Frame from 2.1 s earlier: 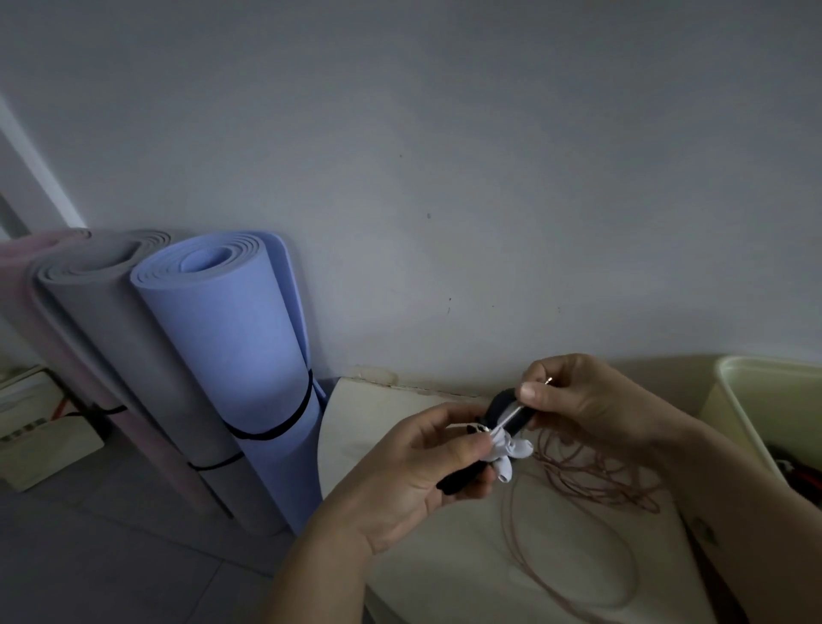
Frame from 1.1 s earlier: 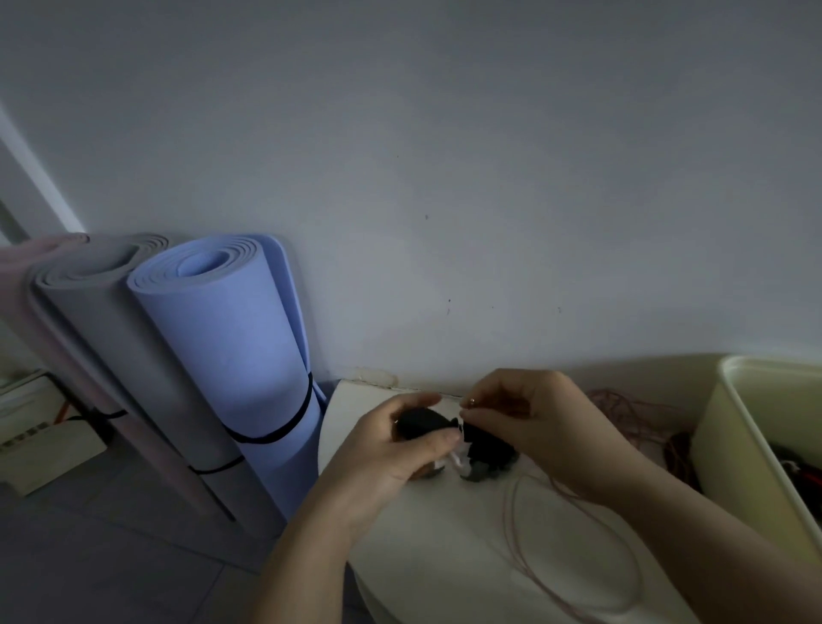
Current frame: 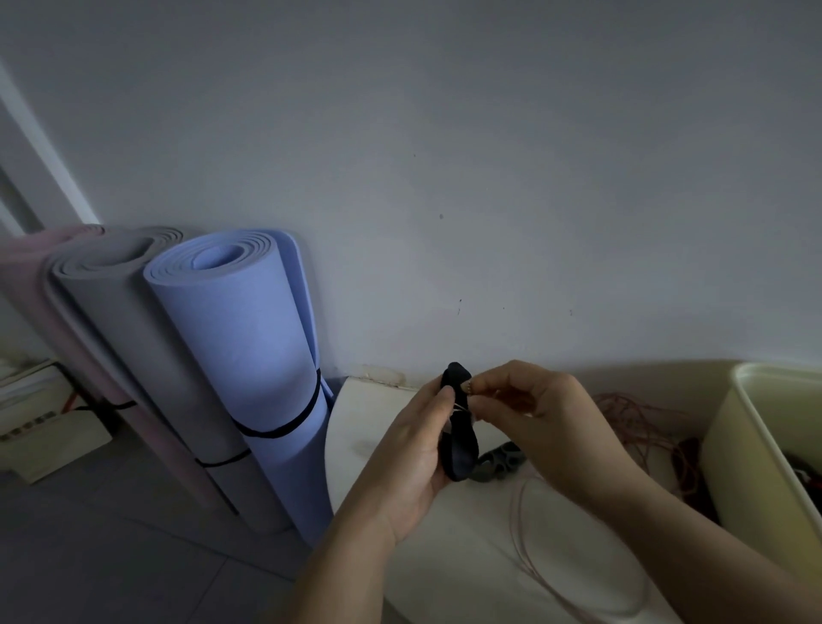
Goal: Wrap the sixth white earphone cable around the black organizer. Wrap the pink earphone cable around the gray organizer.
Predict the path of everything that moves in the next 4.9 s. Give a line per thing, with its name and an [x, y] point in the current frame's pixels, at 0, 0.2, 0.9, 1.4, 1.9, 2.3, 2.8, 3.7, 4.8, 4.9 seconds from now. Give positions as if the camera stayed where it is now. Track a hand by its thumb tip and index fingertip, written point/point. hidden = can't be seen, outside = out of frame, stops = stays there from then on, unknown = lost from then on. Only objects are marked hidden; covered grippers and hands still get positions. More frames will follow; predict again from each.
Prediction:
black organizer with white earphones: [457, 422] [461, 424] [413, 408] [401, 405] [422, 403] [460, 415] [462, 414] [438, 418] outside outside
left hand: [454, 385]/[482, 376] [452, 380]/[483, 391] [400, 386]/[411, 382] [395, 391]/[389, 367] [421, 386]/[426, 380] [460, 397]/[456, 363] [464, 399]/[463, 370] [443, 406]/[454, 379] [594, 424]/[598, 397] [598, 436]/[613, 414]
right hand: [469, 399]/[461, 394] [470, 399]/[461, 396] [451, 424]/[451, 439] [451, 419]/[448, 432] [466, 434]/[471, 445] [494, 395]/[498, 405] [479, 394]/[477, 395] [469, 423]/[429, 400] [814, 413]/outside outside

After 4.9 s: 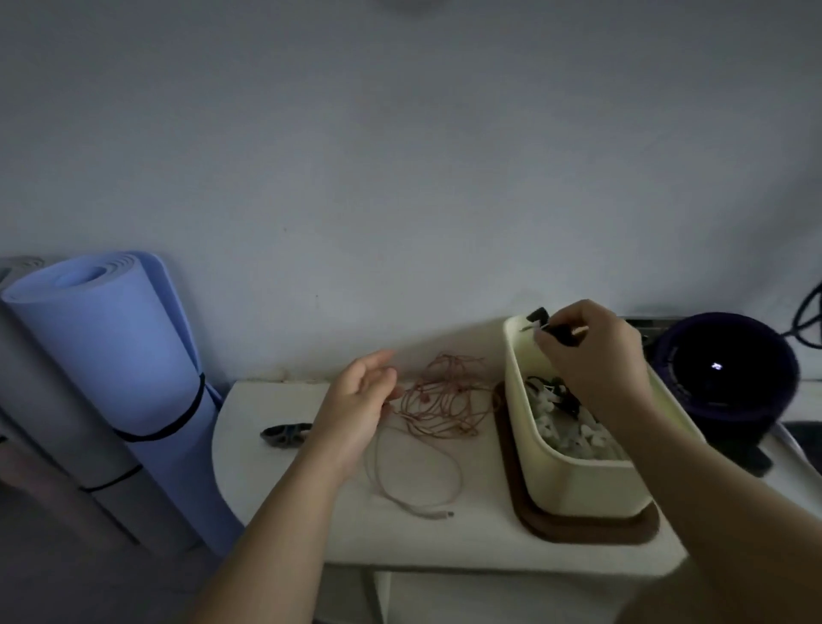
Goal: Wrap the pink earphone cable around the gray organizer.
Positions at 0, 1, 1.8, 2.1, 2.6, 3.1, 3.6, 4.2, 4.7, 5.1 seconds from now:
black organizer with white earphones: [550, 325] [554, 406] hidden hidden hidden hidden hidden hidden hidden hidden
light pink earphones: [398, 479] [400, 414] [340, 237] [346, 170] [321, 188] [335, 207] [318, 130] [319, 278] [304, 264] [253, 281]
left hand: [390, 369]/[398, 351] [385, 415]/[387, 424] [322, 134]/[331, 147] [305, 5]/[317, 13] [118, 31]/[127, 46] [157, 131]/[164, 117] [231, 271]/[249, 276] [262, 219]/[304, 248] [240, 296]/[262, 303] [206, 288]/[228, 289]
right hand: [538, 328]/[547, 325] [413, 417]/[425, 417] [419, 218]/[407, 255] [382, 340]/[382, 345] [434, 159]/[425, 181] [422, 35]/[398, 15] [304, 88]/[301, 114] [288, 185]/[277, 190] [351, 201]/[345, 207] [296, 334]/[300, 359]

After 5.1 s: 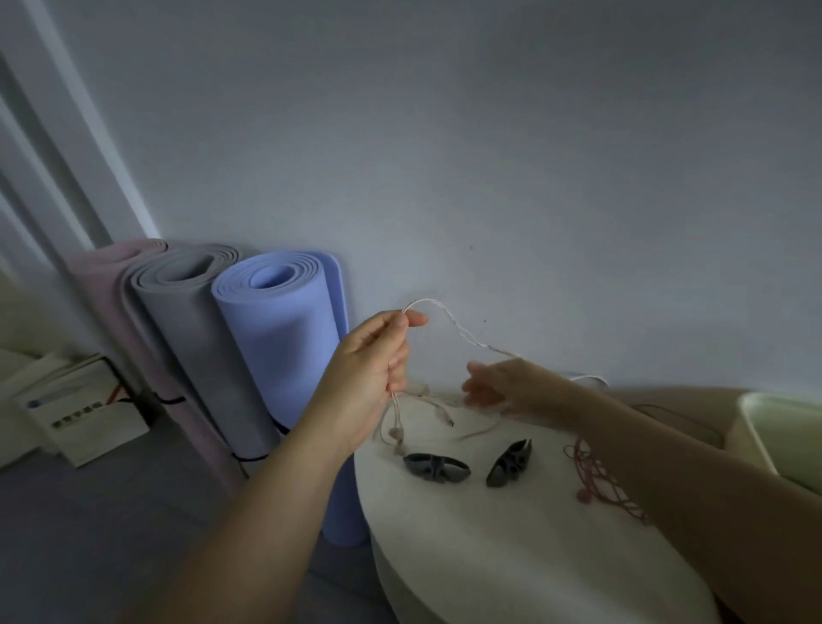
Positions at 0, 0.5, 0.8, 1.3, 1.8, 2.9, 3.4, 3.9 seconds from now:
light pink earphones: [439, 309] [455, 312] [453, 334] [485, 494] [463, 486] [500, 464] [514, 463] [498, 459]
gray cable organizer: [510, 463] [512, 483] [538, 436] [492, 373] [466, 377] [482, 409] [489, 421] [492, 426]
left hand: [401, 318]/[426, 324] [418, 301]/[442, 306] [416, 317]/[445, 315] [489, 370]/[495, 393] [475, 371]/[472, 416] [487, 420]/[502, 398] [500, 430]/[520, 410] [491, 443]/[523, 417]
right hand: [466, 368]/[464, 395] [514, 483]/[520, 473] [523, 424]/[523, 429] [479, 379]/[480, 382] [490, 365]/[469, 411] [511, 406]/[511, 418] [511, 408]/[511, 416] [491, 403]/[510, 416]

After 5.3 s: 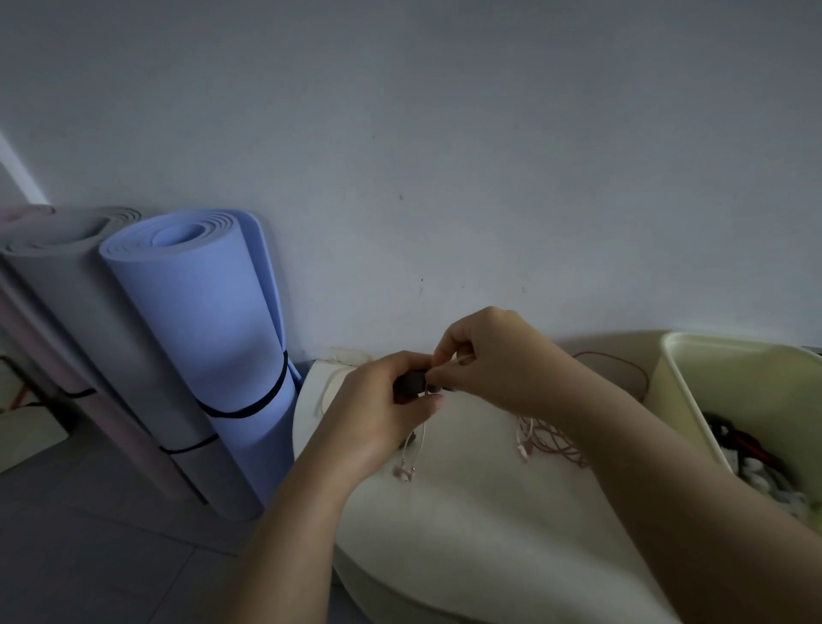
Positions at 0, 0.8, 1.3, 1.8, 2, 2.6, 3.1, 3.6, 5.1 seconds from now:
light pink earphones: [423, 431] [440, 415] [441, 407] [459, 389] [466, 396] [409, 362] [413, 369] [417, 366] [427, 362]
gray cable organizer: [417, 382] [434, 381] [445, 380] [456, 398] [453, 384] [396, 343] [402, 347] [406, 345] [413, 342]
left hand: [441, 393]/[452, 370] [452, 387]/[448, 368] [455, 388]/[451, 371] [476, 412]/[466, 394] [473, 401]/[462, 388] [400, 348]/[404, 352] [404, 353]/[406, 360] [409, 351]/[415, 352] [416, 349]/[426, 352]
right hand: [428, 370]/[434, 374] [427, 354]/[439, 367] [441, 333]/[453, 348] [495, 309]/[500, 326] [498, 320]/[499, 334] [446, 329]/[443, 337] [416, 365]/[420, 364] [426, 366]/[429, 355] [426, 365]/[423, 365]

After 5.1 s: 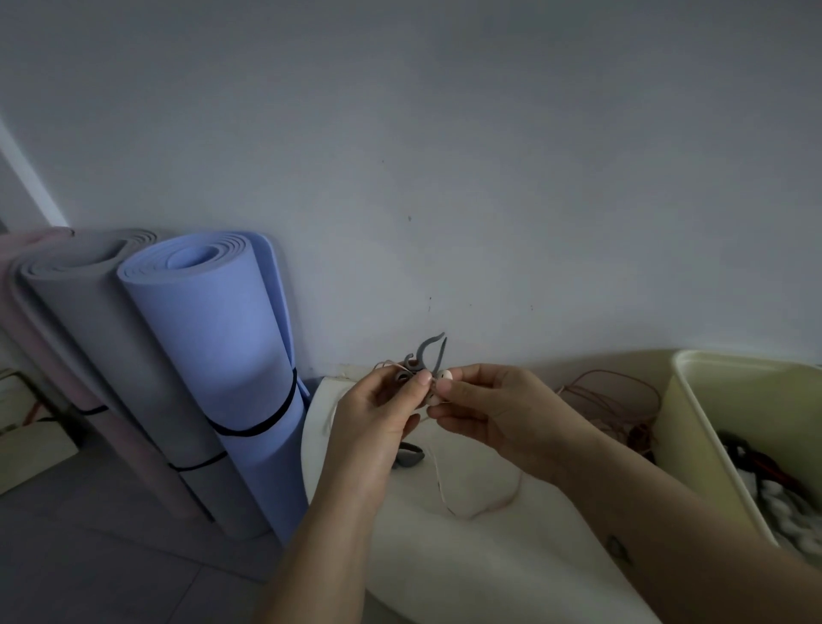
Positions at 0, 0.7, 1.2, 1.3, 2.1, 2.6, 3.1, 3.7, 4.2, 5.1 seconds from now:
light pink earphones: [437, 383] [466, 441] [475, 452] [476, 456] [425, 373] [438, 381] [442, 386] [401, 362] [451, 403] [413, 357]
gray cable organizer: [423, 363] [466, 411] [474, 420] [473, 420] [412, 357] [424, 380] [425, 388] [389, 375] [433, 397] [401, 370]
left hand: [426, 370]/[436, 373] [469, 425]/[465, 409] [478, 447]/[461, 417] [477, 443]/[461, 413] [409, 363]/[421, 360] [421, 369]/[429, 364] [425, 384]/[430, 370] [392, 370]/[399, 363] [436, 392]/[439, 385] [405, 369]/[415, 355]
right hand: [436, 386]/[433, 387] [465, 344]/[437, 341] [441, 375]/[448, 402] [438, 395]/[441, 414] [421, 371]/[428, 372] [437, 375]/[437, 388] [445, 373]/[437, 377] [429, 408]/[420, 419] [454, 377]/[469, 391] [426, 395]/[434, 427]

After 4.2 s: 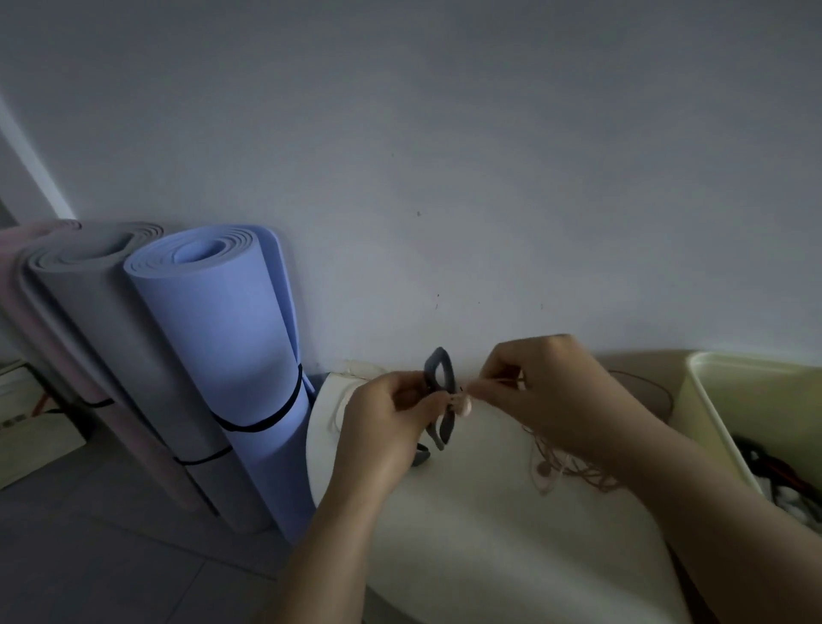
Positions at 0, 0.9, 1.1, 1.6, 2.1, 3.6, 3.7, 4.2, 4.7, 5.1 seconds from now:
light pink earphones: [460, 403] [422, 355] [401, 358] [483, 428] [499, 392] [447, 360] [423, 355] [463, 414] [496, 430] [452, 363]
gray cable organizer: [442, 396] [410, 368] [390, 372] [466, 418] [478, 391] [437, 370] [415, 369] [449, 404] [483, 422] [444, 372]
left hand: [445, 392]/[448, 384] [413, 368]/[423, 354] [394, 369]/[398, 361] [465, 418]/[476, 399] [483, 400]/[484, 367] [438, 373]/[454, 349] [418, 371]/[431, 349] [443, 403]/[446, 383] [474, 418]/[485, 395] [441, 375]/[455, 353]
right hand: [464, 376]/[479, 391] [435, 394]/[443, 427] [432, 404]/[415, 405] [479, 361]/[499, 378] [478, 385]/[486, 415] [460, 378]/[477, 416] [449, 391]/[455, 424] [468, 388]/[467, 393] [505, 343]/[501, 342] [467, 379]/[462, 407]

